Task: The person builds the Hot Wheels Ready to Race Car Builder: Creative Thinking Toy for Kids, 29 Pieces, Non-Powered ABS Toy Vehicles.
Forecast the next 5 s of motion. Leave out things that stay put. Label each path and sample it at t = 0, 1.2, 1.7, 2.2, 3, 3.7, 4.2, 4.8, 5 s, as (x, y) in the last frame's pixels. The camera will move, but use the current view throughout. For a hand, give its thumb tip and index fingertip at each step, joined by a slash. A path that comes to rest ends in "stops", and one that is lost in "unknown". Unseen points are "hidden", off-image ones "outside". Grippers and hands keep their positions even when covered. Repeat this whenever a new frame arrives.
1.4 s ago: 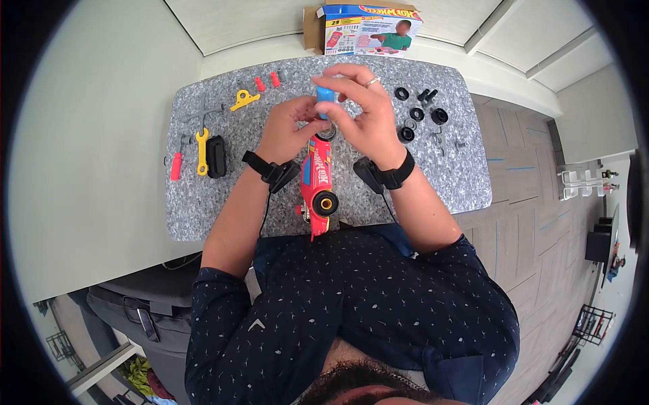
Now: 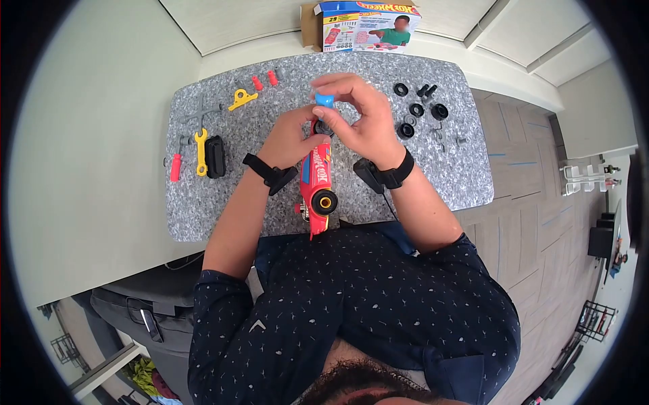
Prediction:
blue-handled screwdriver: (324, 102) hidden (420, 117) (410, 130) (423, 113) (346, 191) (344, 191) (379, 172) (379, 174)
black bolt: (430, 92) (431, 90) (383, 111) (310, 170) (278, 195) hidden hidden (291, 194) (301, 190)
black hub ring: (417, 109) (417, 109) (417, 109) (417, 109) (418, 109) (321, 202) stops
left hand: (326, 141)/(326, 114) (296, 190)/(293, 155) (306, 185)/(299, 147) (310, 179)/(316, 158) (302, 205)/(298, 183) (327, 215)/(317, 187) (326, 213)/(315, 185) (298, 200)/(302, 184) (303, 204)/(308, 184)
right hand: (311, 117)/(325, 94) (436, 89)/(435, 82) (395, 117)/(396, 111) (400, 132)/(397, 122) (422, 116)/(418, 102) (328, 202)/(329, 190) (327, 215)/(321, 194) (359, 177)/(358, 163) (359, 177)/(359, 164)

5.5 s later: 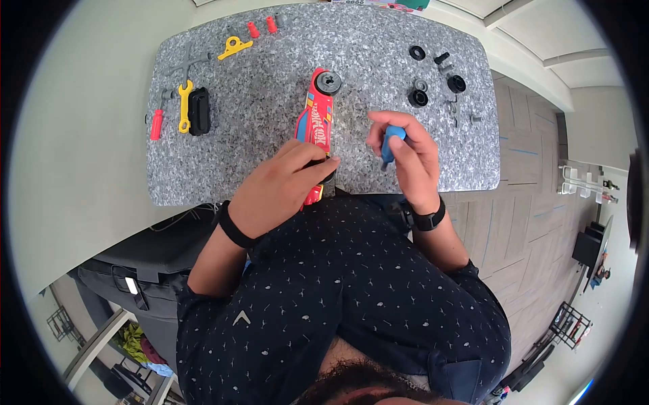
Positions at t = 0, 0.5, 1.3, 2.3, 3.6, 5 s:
red and yellow toy car: (317, 130) (315, 127) (314, 133) (317, 128) (325, 119) (342, 143)
blue-handled screwdriver: (392, 142) (336, 163) (318, 167) (320, 169) (366, 136) (401, 137)
left hand: (316, 179)/(338, 157) (325, 183)/(319, 152) (313, 177)/(318, 148) (318, 184)/(323, 145) (304, 171)/(283, 111) (319, 172)/(324, 136)
right hand: (389, 140)/(372, 122) (345, 171)/(310, 159) (318, 188)/(304, 159) (318, 191)/(309, 160) (344, 135)/(352, 110) (371, 149)/(380, 117)

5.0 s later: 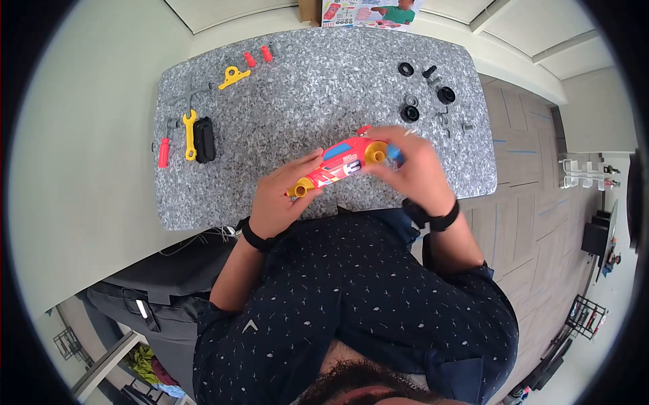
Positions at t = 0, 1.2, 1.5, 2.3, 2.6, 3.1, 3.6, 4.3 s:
blue-handled screwdriver: (393, 154) (326, 193) (426, 126) (417, 95) (406, 116) (315, 179) (320, 192) (440, 98)
small black wheel: (410, 113) (301, 189) stops
gray hub ring: (411, 101) (411, 101) (411, 101) (409, 101) (379, 122) (296, 190) (299, 189) (305, 187)
left hand: (320, 193)/(322, 159) (318, 193)/(306, 144) (311, 190)/(317, 157) (319, 202)/(314, 159) (313, 201)/(314, 159) (310, 204)/(305, 169) (316, 203)/(308, 168) (311, 196)/(313, 161)
right hand: (367, 168)/(372, 137) (311, 206)/(298, 172) (407, 119)/(410, 104) (408, 107)/(412, 93) (386, 120)/(379, 109) (304, 190)/(295, 174) (303, 200)/(303, 187) (430, 98)/(434, 81)

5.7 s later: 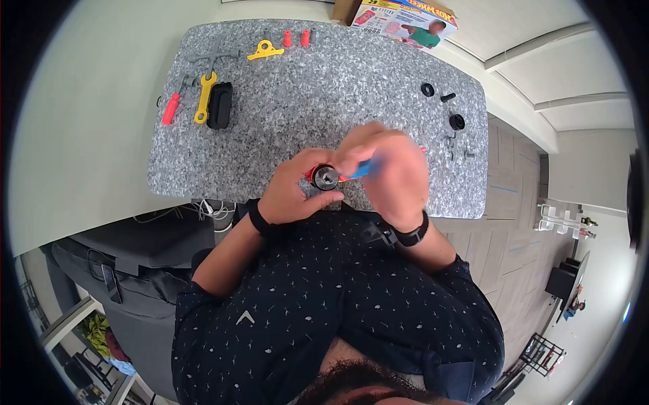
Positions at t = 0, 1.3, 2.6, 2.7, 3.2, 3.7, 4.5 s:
red and yellow toy car: (347, 174) (392, 155) (385, 157) (388, 158) (368, 161) (358, 155) (324, 159)
blue-handled screwdriver: (363, 168) (343, 166) (355, 167) (355, 161) (462, 145) (409, 166) (467, 124)
small black wheel: (326, 177) hidden hidden hidden (330, 178) (306, 172) (270, 163)
gray hub ring: (326, 177) hidden hidden hidden (330, 179) (305, 173) (268, 164)
gray bolt: (327, 179) hidden hidden hidden (330, 178) (305, 172) (267, 165)
left hand: (339, 198)/(337, 160) (323, 182)/(338, 163) (335, 192)/(335, 164) (335, 194)/(337, 167) (336, 187)/(354, 163) (327, 173)/(354, 145) (349, 170)/(359, 142)
right hand: (395, 166)/(349, 153) (330, 188)/(318, 175) (328, 198)/(315, 152) (329, 191)/(314, 151) (451, 140)/(460, 113) (386, 175)/(395, 147) (452, 130)/(466, 113)

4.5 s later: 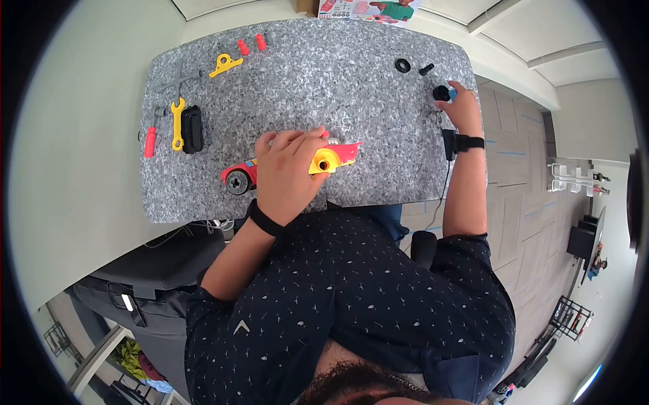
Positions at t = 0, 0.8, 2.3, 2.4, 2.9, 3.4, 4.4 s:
red and yellow toy car: (292, 166) (256, 174) (287, 168) (286, 169) (284, 170) (254, 173) (254, 173)
blue-handled screwdriver: (452, 94) (354, 171) (386, 72) (385, 72) (383, 70) (348, 154) (347, 165)
black hub ring: (403, 66) (403, 66) (374, 69) (372, 68) (377, 71) (321, 163) (322, 164)
large black wheel: (441, 93) (320, 165) (315, 167) (315, 167) (315, 167) (317, 164) (318, 163)
left hand: (322, 171)/(324, 141) (322, 168)/(315, 120) (329, 183)/(321, 128) (329, 183)/(320, 128) (328, 181)/(319, 127) (327, 177)/(321, 124) (328, 173)/(323, 125)
right hand: (438, 103)/(450, 83) (329, 188)/(328, 159) (376, 80)/(380, 65) (374, 80)/(379, 65) (376, 72)/(380, 63) (319, 163)/(328, 149) (318, 182)/(324, 154)

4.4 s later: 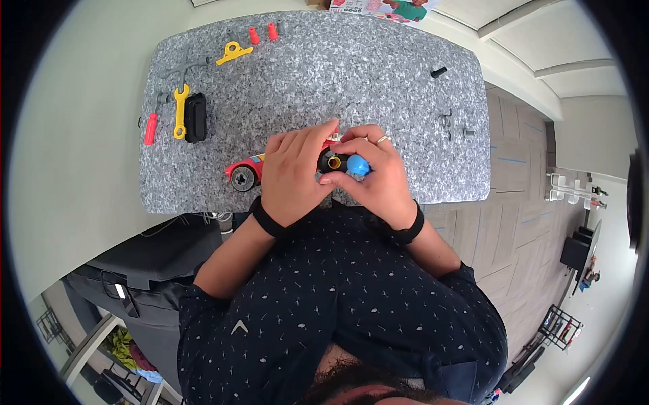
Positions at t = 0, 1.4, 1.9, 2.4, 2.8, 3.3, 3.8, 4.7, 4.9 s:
red and yellow toy car: (262, 167) (261, 168) (261, 170) (300, 168) (264, 168) (266, 169) (300, 167) stops
blue-handled screwdriver: (358, 165) (377, 143) (362, 157) (356, 152) (350, 146) (356, 148) (360, 148) (353, 146) (346, 145)
black bolt: (438, 72) (438, 72) (337, 162) hidden hidden hidden hidden hidden hidden
left hand: (338, 171)/(337, 122) (356, 188)/(337, 124) (353, 181)/(335, 143) (341, 168)/(334, 157) (335, 164)/(337, 151) (342, 170)/(337, 155) (343, 175)/(340, 153) (336, 165)/(336, 150) (333, 163)/(334, 149)
right hand: (327, 180)/(336, 152) (367, 139)/(348, 139) (366, 157)/(337, 146) (371, 156)/(337, 128) (333, 168)/(325, 147) (349, 157)/(347, 122) (344, 168)/(355, 129) (346, 155)/(361, 128) (337, 167)/(349, 137)

